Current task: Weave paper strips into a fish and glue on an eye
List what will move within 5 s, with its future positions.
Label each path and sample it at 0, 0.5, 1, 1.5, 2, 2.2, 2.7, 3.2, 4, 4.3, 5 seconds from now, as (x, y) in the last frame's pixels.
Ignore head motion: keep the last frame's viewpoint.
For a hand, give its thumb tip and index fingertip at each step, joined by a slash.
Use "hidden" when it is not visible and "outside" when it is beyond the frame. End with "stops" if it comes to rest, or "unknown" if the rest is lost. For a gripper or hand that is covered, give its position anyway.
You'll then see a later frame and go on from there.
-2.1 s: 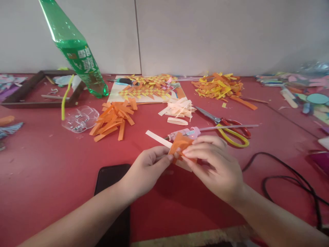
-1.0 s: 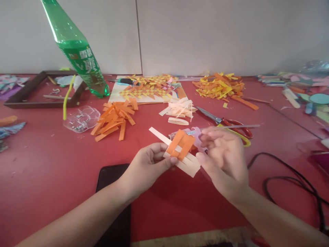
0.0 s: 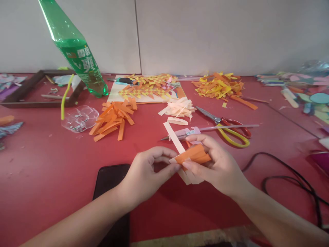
woven orange and cream paper strips: (189, 158) (189, 161) (158, 133) (153, 130) (165, 137) (166, 137) (166, 138) (166, 138) (164, 135) (163, 134) (151, 128)
pink hot glue gun: (189, 134) (189, 134) (191, 135) (214, 132) (205, 158) (205, 159) (207, 161) (207, 161) (206, 160) (205, 159) (203, 140)
left hand: (180, 164)/(178, 162) (184, 168)/(178, 167) (153, 135)/(150, 139) (149, 132)/(149, 135) (160, 142)/(162, 136) (161, 143)/(160, 134) (160, 144)/(165, 135) (159, 145)/(165, 136) (160, 141)/(162, 133) (159, 139)/(162, 133) (147, 132)/(145, 123)
right hand: (187, 160)/(188, 142) (189, 164)/(193, 146) (198, 146)/(204, 147) (206, 143)/(209, 136) (197, 155)/(192, 154) (198, 154)/(191, 153) (202, 158)/(201, 164) (205, 157)/(202, 163) (202, 159)/(203, 163) (202, 158)/(201, 162) (201, 152)/(202, 150)

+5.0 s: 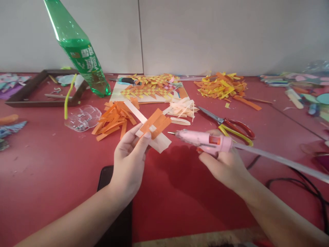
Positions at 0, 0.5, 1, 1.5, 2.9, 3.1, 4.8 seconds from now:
woven orange and cream paper strips: (154, 128) (162, 134) (186, 176) (184, 173) (182, 152) (181, 154) (189, 153)
pink hot glue gun: (206, 141) (193, 135) (186, 136) stops
left hand: (150, 132)/(147, 123) (152, 136)/(150, 126) (182, 166)/(188, 165) (181, 161)/(180, 163) (174, 149)/(172, 152) (176, 152)/(174, 153) (184, 160)/(178, 158)
right hand: (204, 152)/(204, 150) (193, 144)/(210, 155) (199, 152)/(192, 148) (199, 174)/(189, 173) (188, 160)/(188, 163) (191, 157)/(190, 160) (197, 155)/(194, 156)

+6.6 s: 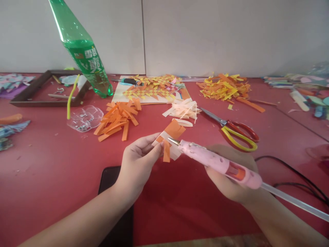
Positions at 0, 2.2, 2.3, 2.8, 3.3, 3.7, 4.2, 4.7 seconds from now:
woven orange and cream paper strips: (170, 139) (162, 136) (162, 136) (177, 142) (188, 155) (188, 155) (190, 163) (188, 167)
pink hot glue gun: (218, 163) (211, 134) (204, 133) (192, 134) stops
left hand: (165, 141)/(165, 135) (156, 136)/(156, 136) (154, 137)/(153, 136) (170, 145)/(171, 144) (182, 161)/(191, 153) (180, 161)/(190, 155) (182, 169)/(187, 166) (190, 168)/(190, 178)
right hand: (202, 162)/(196, 156) (206, 147)/(207, 150) (201, 144)/(206, 148) (206, 145)/(212, 143) (196, 171)/(190, 171) (199, 173)/(190, 173) (204, 158)/(202, 160) (200, 161)/(208, 165)

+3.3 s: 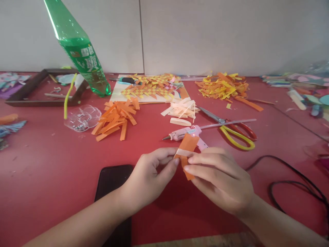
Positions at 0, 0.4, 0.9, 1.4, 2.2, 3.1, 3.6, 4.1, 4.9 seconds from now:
woven orange and cream paper strips: (186, 154) (187, 154) (188, 162) (186, 166) (184, 167) (170, 145) (160, 141) (151, 139) (163, 137)
pink hot glue gun: (189, 132) (189, 132) (189, 132) (189, 132) (189, 132) (189, 132) (189, 132) (189, 132) (221, 126)
scissors with red and yellow handles: (225, 124) (225, 124) (225, 124) (225, 124) (225, 124) (224, 124) (213, 142) (189, 182) (191, 184)
left hand: (180, 160)/(189, 152) (178, 160)/(188, 154) (181, 168)/(186, 165) (188, 167)/(188, 177) (189, 168)/(184, 178) (168, 143)/(167, 146) (155, 135)/(154, 138) (140, 135)/(141, 142) (158, 139)/(155, 141)
right hand: (194, 170)/(188, 170) (197, 172)/(188, 172) (202, 157)/(200, 159) (198, 160)/(206, 164) (194, 165)/(203, 171) (239, 137)/(235, 132) unknown

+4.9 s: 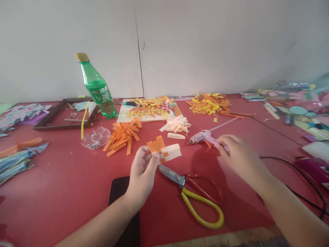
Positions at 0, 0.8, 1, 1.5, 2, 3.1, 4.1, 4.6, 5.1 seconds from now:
woven orange and cream paper strips: (161, 150) (176, 163) (176, 165) (177, 164) (166, 153) (174, 162) (176, 161) (179, 164) (178, 166)
left hand: (158, 151)/(156, 153) (173, 159)/(174, 163) (172, 160)/(170, 158) (175, 169)/(177, 163) (161, 151)/(160, 151) (171, 167)/(167, 150) (173, 166)/(171, 164) (177, 169)/(180, 174) (174, 169)/(172, 181)
right hand: (218, 144)/(216, 145) (181, 159)/(179, 154) (181, 160)/(179, 160) (183, 162)/(180, 165) (218, 143)/(216, 139) (182, 161)/(178, 159) (183, 163)/(179, 159) (184, 163)/(182, 164) (182, 170)/(179, 168)

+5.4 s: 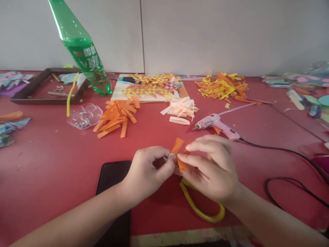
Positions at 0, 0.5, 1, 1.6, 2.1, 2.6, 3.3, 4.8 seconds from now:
woven orange and cream paper strips: (179, 155) (161, 132) (146, 127) (153, 134) (154, 133) (156, 132) (158, 133) (162, 138)
scissors with red and yellow handles: (184, 181) (184, 181) (199, 160) (198, 153) (199, 151) (198, 151) (199, 151) hidden
left hand: (175, 157)/(172, 171) (159, 134)/(157, 142) (143, 125)/(143, 133) (150, 130)/(150, 136) (152, 129)/(152, 133) (156, 131)/(153, 133) (159, 134)/(152, 134) (160, 137)/(151, 133)
right hand: (184, 159)/(180, 159) (196, 164)/(195, 166) (215, 165)/(210, 156) (194, 157)/(205, 146) (197, 154)/(209, 147) (195, 156)/(207, 148) (198, 155)/(207, 148) unknown

